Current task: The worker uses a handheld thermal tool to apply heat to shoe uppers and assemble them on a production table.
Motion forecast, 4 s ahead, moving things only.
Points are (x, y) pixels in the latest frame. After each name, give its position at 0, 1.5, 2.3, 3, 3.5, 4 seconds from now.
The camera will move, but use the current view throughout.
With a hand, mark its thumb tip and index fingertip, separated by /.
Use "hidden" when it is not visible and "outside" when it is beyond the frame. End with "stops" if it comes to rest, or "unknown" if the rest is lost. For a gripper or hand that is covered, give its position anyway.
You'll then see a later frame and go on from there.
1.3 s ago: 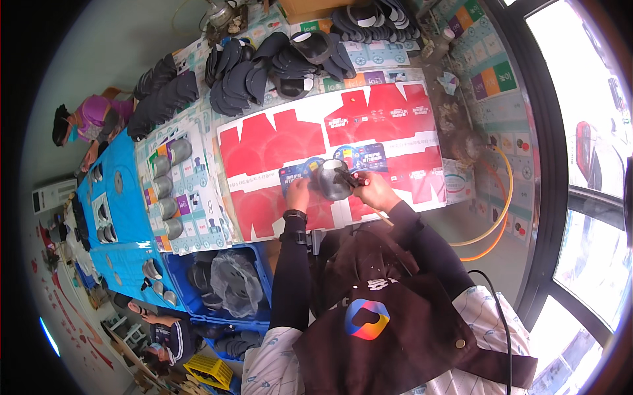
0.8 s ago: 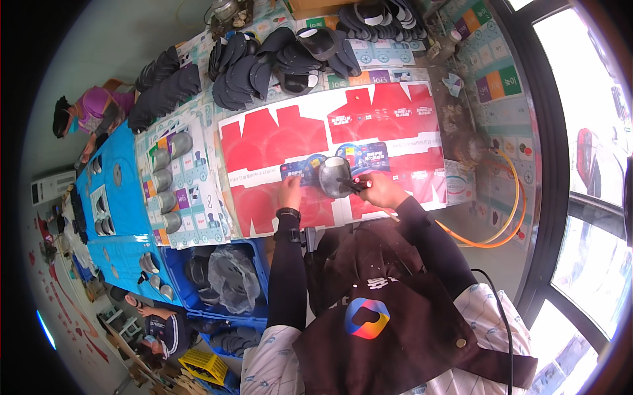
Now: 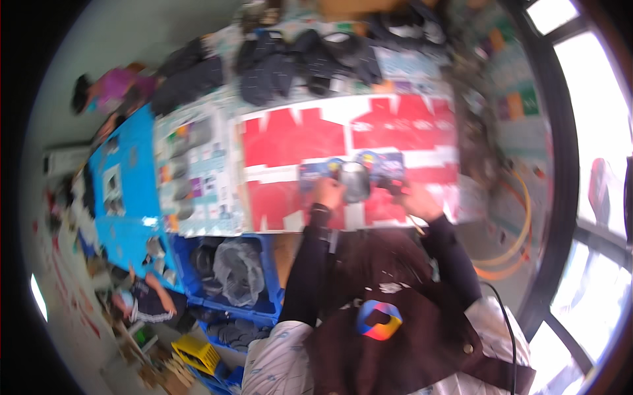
black spray gun with hoses: (395, 187) (392, 189) (407, 212) (403, 208) (403, 209) (399, 188)
dark curved shoe toe piece: (354, 182) (202, 155) stops
dark curved shoe toe piece: hidden hidden hidden hidden (249, 92) (284, 195)
left hand: (346, 187)/(341, 191) (260, 98)/(249, 105) (246, 73)/(252, 81) (239, 92)/(237, 89) (248, 97)/(240, 95) (270, 192)/(269, 188)
right hand: (397, 196)/(397, 189) (389, 205)/(390, 191) (407, 231)/(407, 216) (402, 228)/(401, 210) (402, 229)/(399, 212) (399, 201)/(398, 182)

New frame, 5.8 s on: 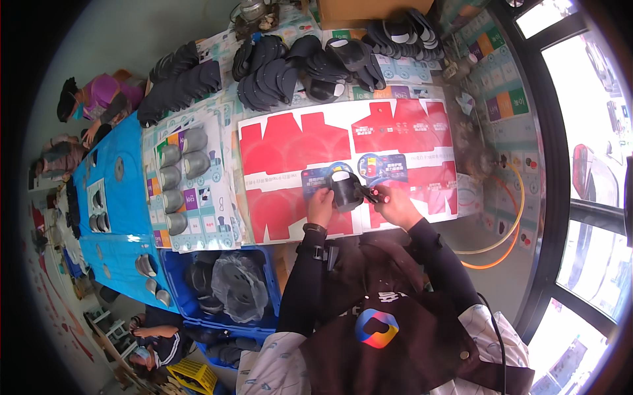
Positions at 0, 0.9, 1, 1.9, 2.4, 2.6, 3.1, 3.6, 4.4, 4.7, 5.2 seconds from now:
black spray gun with hoses: (372, 195) (377, 188) (380, 197) (371, 208) (381, 194) (377, 205) (366, 189) (363, 194) (361, 205) (363, 199) (385, 190)
left hand: (330, 191)/(330, 191) (339, 190)/(333, 187) (336, 190)/(331, 187) (330, 191)/(328, 191) (345, 192)/(335, 190) (344, 192)/(333, 189) (319, 188)/(319, 191) (310, 184)/(317, 192) (309, 186)/(315, 195) (315, 189)/(320, 198) (326, 196)/(323, 197)
right hand: (376, 201)/(375, 196) (384, 197)/(384, 192) (387, 201)/(386, 197) (378, 212)/(376, 209) (389, 200)/(386, 195) (384, 211)/(382, 205) (366, 196)/(366, 196) (365, 203)/(364, 198) (366, 208)/(363, 208) (370, 201)/(366, 201) (386, 202)/(385, 193)

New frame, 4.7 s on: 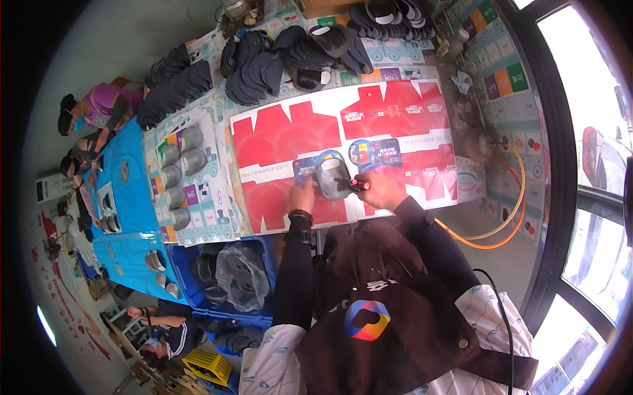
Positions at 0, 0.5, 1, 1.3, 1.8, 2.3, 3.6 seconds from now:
black spray gun with hoses: (353, 186) (376, 176) (397, 168) (382, 172) (379, 177) (398, 208) (402, 182)
dark curved shoe toe piece: (332, 178) (333, 176) (228, 196) (206, 185) (198, 185) stops
left hand: (309, 177)/(316, 186) (321, 184)/(318, 184) (222, 208)/(220, 200) (206, 199)/(203, 199) (207, 167)/(206, 167) (233, 85)/(235, 89) (310, 198)/(298, 195)
right hand: (360, 188)/(357, 187) (378, 188)/(377, 178) (404, 181)/(395, 172) (388, 187)/(379, 174) (382, 195)/(375, 180) (400, 225)/(396, 209) (407, 198)/(398, 179)

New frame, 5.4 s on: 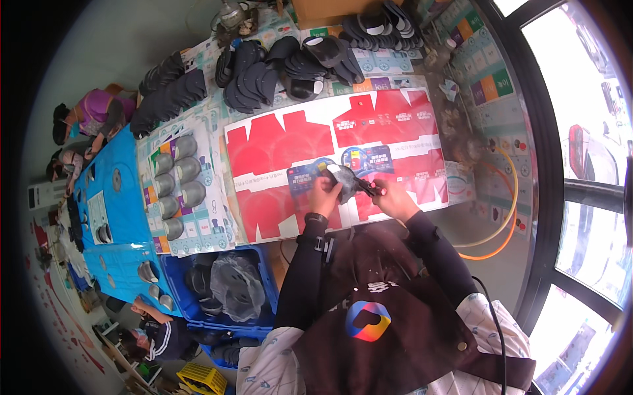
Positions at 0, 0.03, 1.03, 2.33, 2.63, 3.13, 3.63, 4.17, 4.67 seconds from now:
black spray gun with hoses: (368, 188) (367, 185) (372, 196) (355, 180) (356, 176) (357, 177) (355, 191) (362, 191) (387, 172)
dark curved shoe toe piece: (342, 183) (343, 183) (342, 182) (331, 186) (330, 185) (330, 186) (326, 187) (331, 185) (239, 204)
left hand: (340, 184)/(328, 181) (341, 185)/(328, 182) (339, 185)/(328, 181) (309, 183)/(312, 187) (306, 182)/(311, 188) (303, 180)/(313, 187) (305, 186)/(310, 191) (316, 187)/(314, 192) (232, 220)/(227, 219)
right hand: (376, 189)/(375, 189) (375, 189)/(374, 189) (376, 206)/(369, 200) (356, 188)/(354, 185) (357, 185)/(355, 184) (361, 187)/(356, 180) (360, 200)/(354, 191) (367, 192)/(362, 189) (395, 184)/(386, 175)

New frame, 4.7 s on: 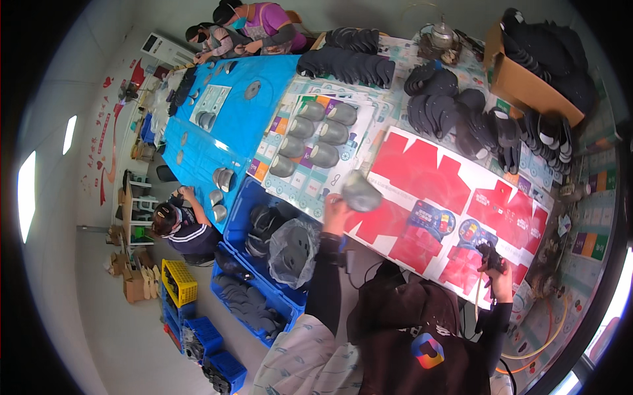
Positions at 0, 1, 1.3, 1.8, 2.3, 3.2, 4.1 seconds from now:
black spray gun with hoses: (491, 259) (462, 247) (470, 267) (468, 293) (482, 273) (500, 268) (474, 255)
dark curved shoe toe piece: (361, 193) (317, 176) stops
dark curved shoe toe piece: hidden hidden hidden (395, 105) (426, 224) (422, 239) (447, 238)
left hand: (347, 200)/(343, 196) (303, 182)/(293, 183) (397, 120)/(398, 130) (396, 107)/(390, 107) (424, 241)/(415, 225) (412, 236)/(405, 226) (441, 237)/(435, 226)
right hand: (489, 272)/(487, 260) (456, 257)/(458, 246) (463, 282)/(466, 265) (461, 307)/(464, 295) (476, 286)/(480, 271) (497, 282)/(497, 269) (472, 262)/(472, 258)

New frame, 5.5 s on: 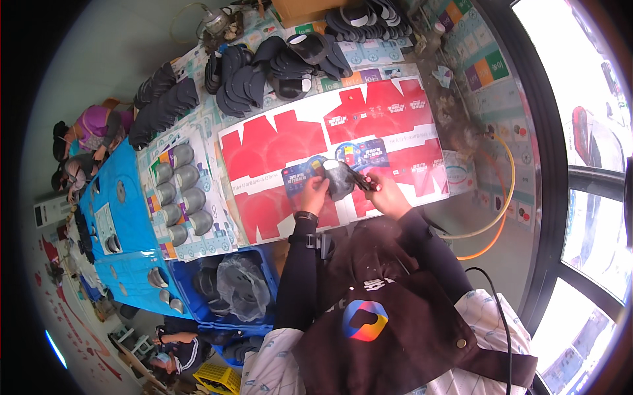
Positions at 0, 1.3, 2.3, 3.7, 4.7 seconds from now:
black spray gun with hoses: (362, 181) (371, 191) (355, 177) (359, 183) (348, 173)
dark curved shoe toe piece: (337, 180) (341, 179) (330, 182) (332, 181) (177, 236)
left hand: (328, 180)/(321, 178) (338, 180)/(328, 178) (300, 172)/(310, 184) (312, 184)/(311, 188) (180, 244)/(178, 242)
right hand: (365, 188)/(365, 187) (378, 196)/(377, 193) (357, 187)/(355, 185) (363, 189)/(361, 187) (357, 183)/(350, 178)

